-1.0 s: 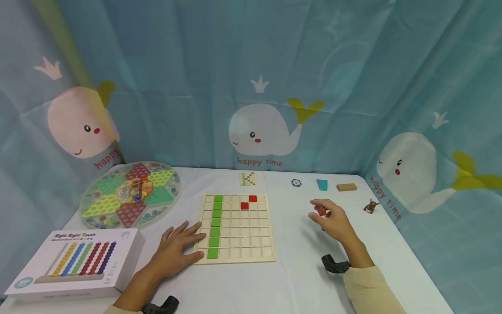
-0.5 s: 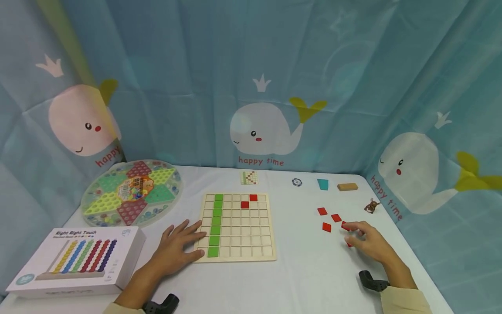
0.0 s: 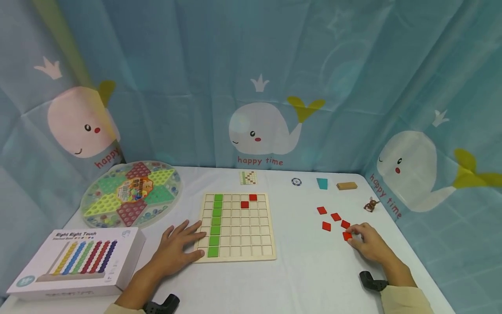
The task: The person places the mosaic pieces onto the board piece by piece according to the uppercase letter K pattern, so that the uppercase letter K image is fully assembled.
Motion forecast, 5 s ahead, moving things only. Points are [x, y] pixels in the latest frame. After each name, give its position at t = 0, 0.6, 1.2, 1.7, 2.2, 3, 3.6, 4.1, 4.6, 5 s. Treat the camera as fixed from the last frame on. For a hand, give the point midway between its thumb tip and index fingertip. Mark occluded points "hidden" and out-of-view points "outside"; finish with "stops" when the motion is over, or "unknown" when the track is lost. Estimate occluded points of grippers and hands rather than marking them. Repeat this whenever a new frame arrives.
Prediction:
red square mosaic tile: [347, 235] [332, 217] [292, 201] [256, 197] [238, 205] [235, 211] stops
right hand: [344, 239] [327, 219] [286, 202] [249, 200] [232, 207] [229, 214] [235, 206] [270, 203] [321, 212] [345, 217]

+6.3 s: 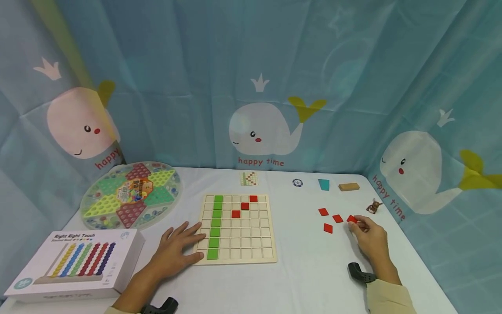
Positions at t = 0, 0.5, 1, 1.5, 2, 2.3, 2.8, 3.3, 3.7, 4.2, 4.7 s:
red square mosaic tile: [352, 219] [338, 210] [301, 205] [267, 204] [243, 208] [233, 215] [228, 219] [226, 223] stops
right hand: [349, 222] [335, 210] [297, 206] [261, 206] [235, 210] [225, 216] [221, 221] [218, 225] [224, 219] [260, 215] [299, 219]

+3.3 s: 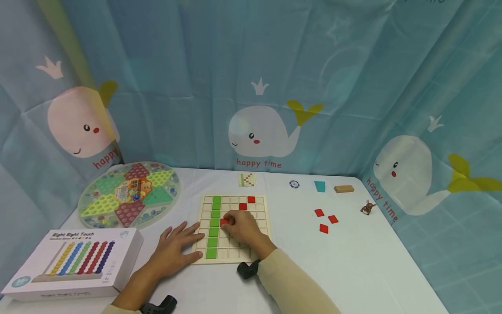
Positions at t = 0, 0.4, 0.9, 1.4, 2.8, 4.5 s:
red square mosaic tile: [324, 229] [324, 229] [324, 229] hidden [324, 227] [298, 208]
right hand: [216, 224] [223, 219] [259, 215] [297, 218] [321, 231] [293, 212]

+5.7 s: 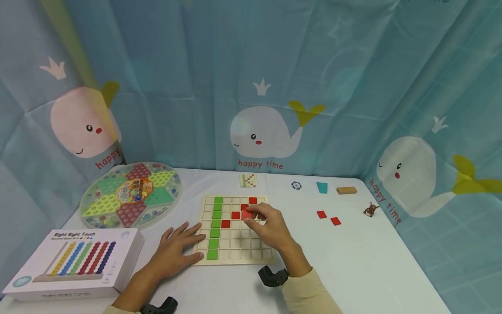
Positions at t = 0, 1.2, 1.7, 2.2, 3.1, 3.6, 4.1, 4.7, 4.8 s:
red square mosaic tile: [246, 215] [235, 231] stops
red square mosaic tile: [336, 221] [336, 221] [336, 221] [336, 221] [336, 221] [335, 219] [338, 216] [334, 209] [333, 208]
right hand: [239, 218] [229, 233] [235, 225] [279, 204] [332, 209] [335, 220] [337, 219] [334, 210] [332, 208]

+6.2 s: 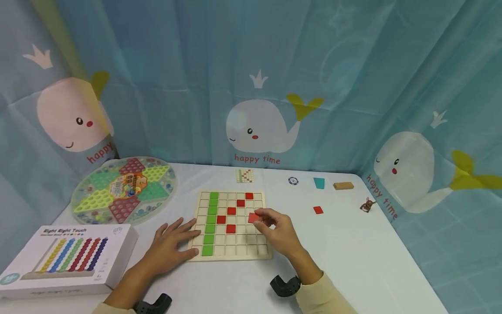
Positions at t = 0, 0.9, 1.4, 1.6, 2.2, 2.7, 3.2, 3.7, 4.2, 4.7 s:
red square mosaic tile: [254, 218] [242, 238] stops
right hand: [250, 220] [236, 239] [237, 239] [241, 230] [284, 204] [314, 195] [318, 203] [316, 211] [317, 211] [320, 204]

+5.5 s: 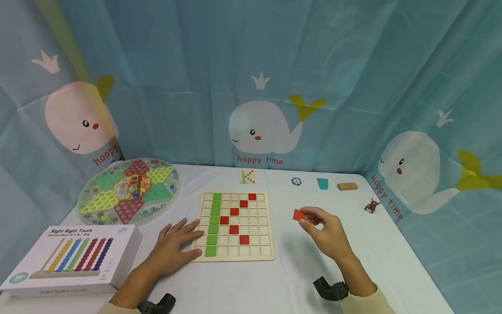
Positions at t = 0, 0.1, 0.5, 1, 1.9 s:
red square mosaic tile: [299, 215] [293, 218] [272, 232] [259, 246] hidden
right hand: [296, 217] [290, 221] [267, 233] [254, 248] unknown

